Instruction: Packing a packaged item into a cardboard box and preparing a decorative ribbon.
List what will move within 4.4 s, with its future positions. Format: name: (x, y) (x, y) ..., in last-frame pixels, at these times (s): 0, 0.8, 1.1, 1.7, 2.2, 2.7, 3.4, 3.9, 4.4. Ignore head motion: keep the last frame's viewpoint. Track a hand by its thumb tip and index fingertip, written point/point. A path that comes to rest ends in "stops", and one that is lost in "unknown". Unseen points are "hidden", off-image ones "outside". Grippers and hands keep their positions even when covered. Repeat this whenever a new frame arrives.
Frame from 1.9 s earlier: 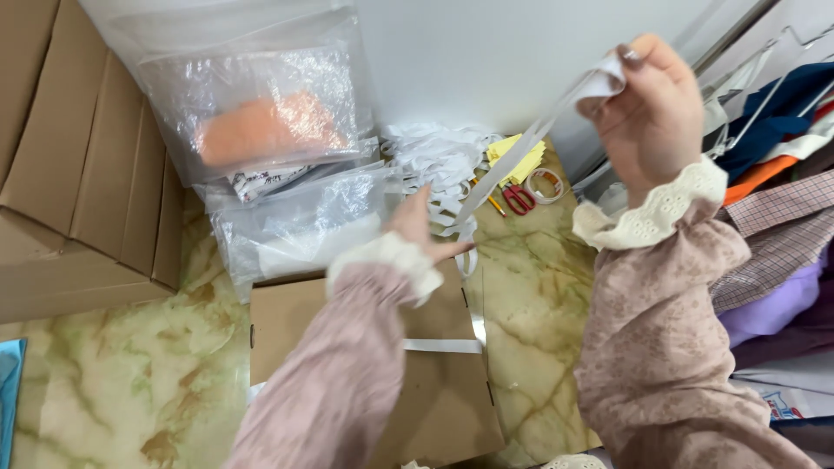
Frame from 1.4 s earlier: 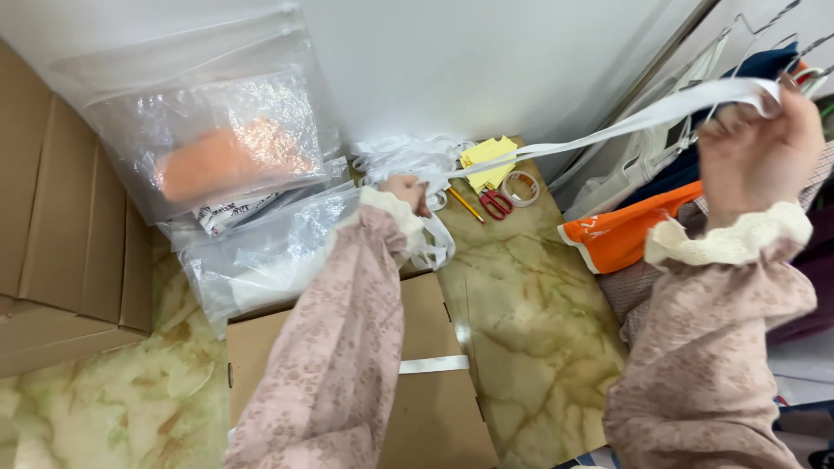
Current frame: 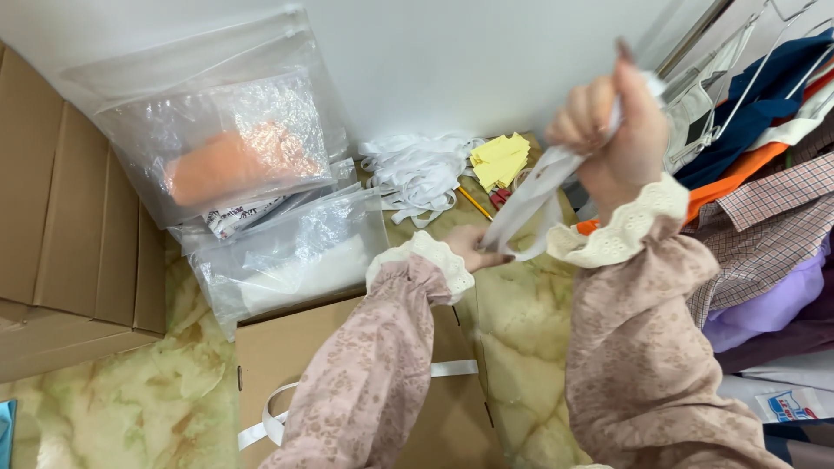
long white ribbon: (541, 189) (522, 194) (497, 200) (544, 189) (569, 221) (520, 227) (508, 219) (526, 229) (527, 275)
left hand: (511, 257)/(498, 249) (499, 170)/(507, 183) (503, 179)/(500, 179) (499, 256)/(496, 245) (346, 226)/(351, 232) (225, 211)/(238, 219) (227, 231)/(243, 240) (86, 242)/(116, 254) (135, 278)/(146, 280)
right hand: (619, 59)/(609, 134) (493, 238)/(493, 173) (470, 216)/(472, 213) (548, 154)/(525, 174) (560, 155)/(548, 171) (559, 188)/(559, 199) (587, 128)/(577, 148) (747, 31)/(700, 36) (660, 122)/(639, 123)

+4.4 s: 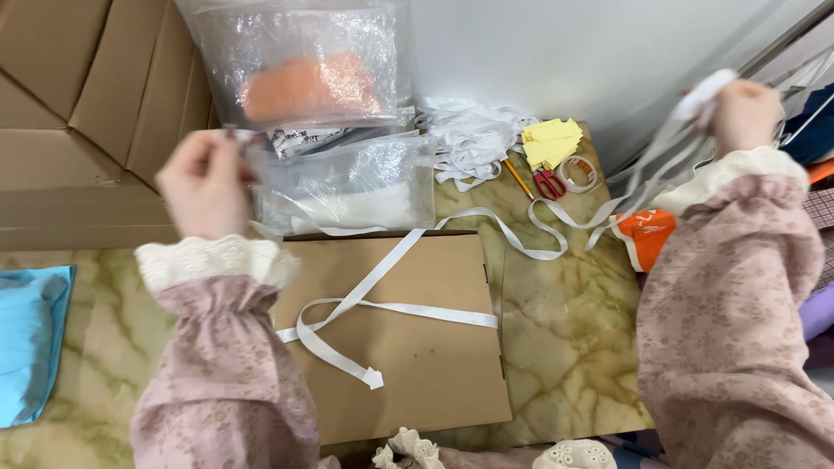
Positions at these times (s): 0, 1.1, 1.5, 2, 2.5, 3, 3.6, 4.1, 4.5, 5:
long white ribbon: (573, 221) (546, 168) (498, 203) (504, 207) stops
white ribbon with knotted end: (371, 305) (371, 305) (378, 307) (371, 308) (378, 297) (378, 276) (220, 355) (137, 347) stops
left hand: (233, 139)/(243, 142) (382, 277)/(358, 254) (362, 314)/(341, 295) (363, 308)/(353, 308) (349, 312)/(347, 316) (343, 318)/(338, 324) (144, 334)/(142, 338) (214, 339)/(172, 353) (295, 267)/(269, 254) (309, 254)/(289, 239)
right hand: (730, 108)/(708, 107) (631, 50)/(624, 63) (512, 194)/(520, 168) (385, 318)/(390, 303) (475, 271)/(470, 264) (547, 277)/(566, 267) (409, 289)/(407, 268) (506, 277)/(512, 279) (528, 270)/(539, 263) (452, 249)/(469, 237)

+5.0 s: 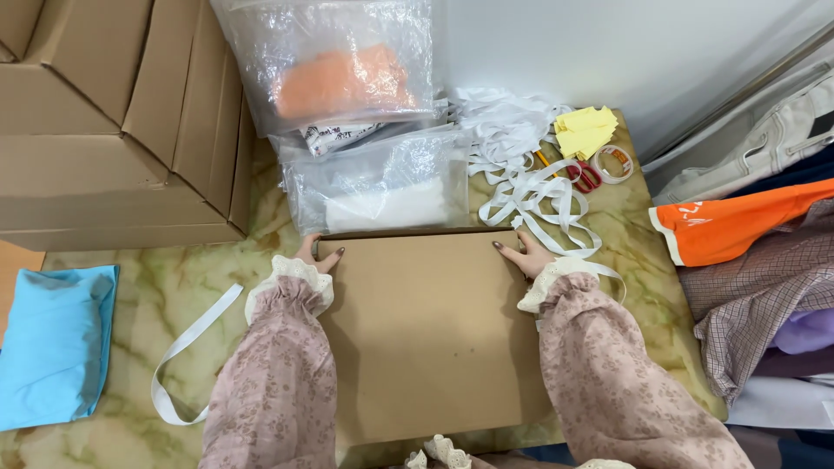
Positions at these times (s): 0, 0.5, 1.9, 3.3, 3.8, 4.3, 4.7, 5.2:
flat brown cardboard box: (427, 332) (432, 347) (413, 409) (384, 375) (353, 365) (346, 367) stops
white ribbon with knotted end: (180, 343) (180, 343) (180, 343) (180, 343) (180, 343) (540, 328) (513, 318) (593, 310)
left hand: (344, 251)/(323, 235) (347, 270)/(320, 252) (230, 394)/(222, 351) (250, 408)/(240, 399) (272, 391)/(216, 385) (479, 362)/(465, 318) (458, 359)/(462, 316) (522, 330)/(514, 301)
right hand: (495, 245)/(509, 232) (489, 258)/(508, 239) (642, 321)/(628, 281) (481, 402)/(505, 353) (463, 378)/(468, 351) (487, 353)/(493, 349) (555, 319)/(555, 313) (669, 304)/(666, 310)

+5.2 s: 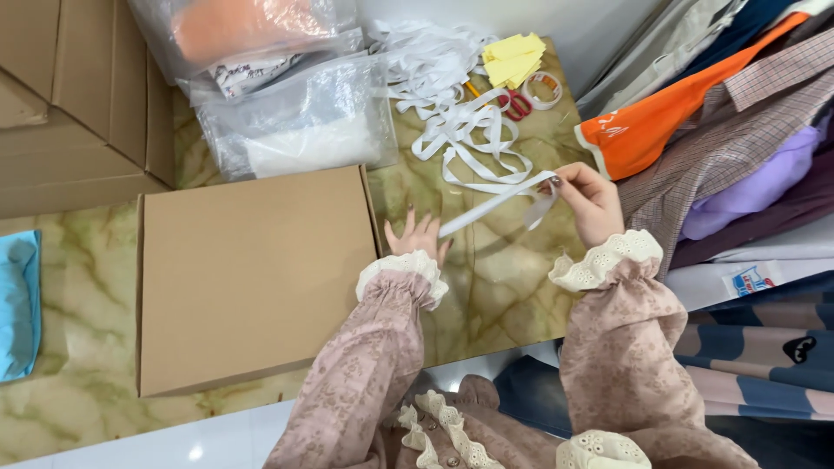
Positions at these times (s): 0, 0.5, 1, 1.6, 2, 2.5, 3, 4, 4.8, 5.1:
white ribbon with knotted end: (495, 203) (524, 191) (538, 181) (565, 213) (567, 214) (540, 186) (548, 200) (518, 138) (575, 125) (560, 101)
left hand: (448, 244)/(439, 218) (500, 197)/(508, 187) (506, 234)/(497, 169) (515, 242)/(508, 261) (491, 195)/(483, 216) (560, 197)/(560, 216) (503, 175)/(516, 185) (531, 175)/(531, 185) (532, 172)/(520, 156) (501, 169)/(496, 169)
right hand: (552, 180)/(551, 187) (511, 227)/(517, 187) (506, 185)/(502, 223) (714, 115)/(680, 193) (619, 189)/(599, 201) (503, 259)/(508, 221) (549, 220)/(548, 231) (512, 107)/(512, 112) (562, 121)/(560, 133) (558, 113)/(566, 112)

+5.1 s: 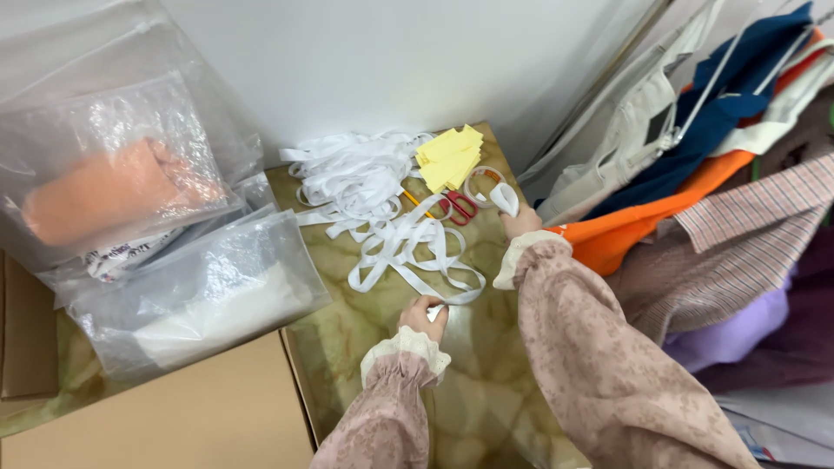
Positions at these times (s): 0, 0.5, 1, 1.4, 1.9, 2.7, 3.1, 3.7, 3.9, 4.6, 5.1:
long white ribbon: (408, 250) (408, 250) (408, 250) (407, 247) (419, 291) (430, 310) (389, 347) (320, 425) (349, 393) (440, 325) (419, 402)
white ribbon with knotted end: (504, 199) (484, 183) (499, 196) stops
left hand: (446, 308)/(441, 304) (410, 308)/(409, 306) (410, 309)/(410, 309) (403, 320)/(399, 318) (442, 361)/(438, 348) (300, 407)/(300, 422) (246, 445)/(247, 457) outside outside (282, 451)/outside (353, 455)/(349, 452)
right hand: (503, 216)/(512, 212) (479, 183)/(503, 157) (426, 279)/(434, 268) (425, 307)/(429, 302) (456, 372)/(454, 375) (589, 243)/(590, 254) (535, 268)/(546, 248) (335, 452)/(319, 455) (441, 353)/(443, 348) (686, 203)/(677, 227) (423, 408)/(410, 352)

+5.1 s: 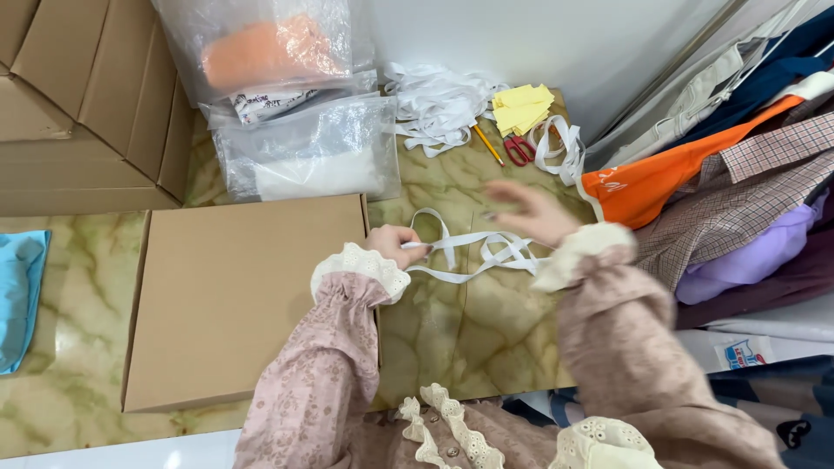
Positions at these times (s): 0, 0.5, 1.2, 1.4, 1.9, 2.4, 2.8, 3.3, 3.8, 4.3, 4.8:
flat brown cardboard box: (248, 300) (248, 300) (248, 300) (248, 300) (245, 297) (169, 297) stops
long white ribbon: (476, 248) (421, 262) (414, 265) (486, 250) (467, 249) (450, 255) (460, 251) (385, 278) (393, 281) (400, 289) (397, 294)
left hand: (427, 252)/(422, 253) (408, 265)/(404, 266) (368, 257)/(365, 255) (260, 265)/(248, 261) (186, 322)/(131, 320) (284, 281)/(270, 262) (356, 287)/(350, 293) (316, 278)/(297, 247) (336, 295)/(337, 292) (394, 307)/(397, 298) (388, 319)/(385, 312)
right hand: (493, 218)/(488, 184) (421, 258)/(421, 268) (427, 262)/(427, 266) (419, 256)/(420, 260) (373, 274)/(373, 276) (340, 284)/(340, 289) (372, 284)/(373, 290) (395, 281)/(397, 288) (412, 282)/(412, 289) (397, 294)/(399, 300) (391, 305)/(391, 309)

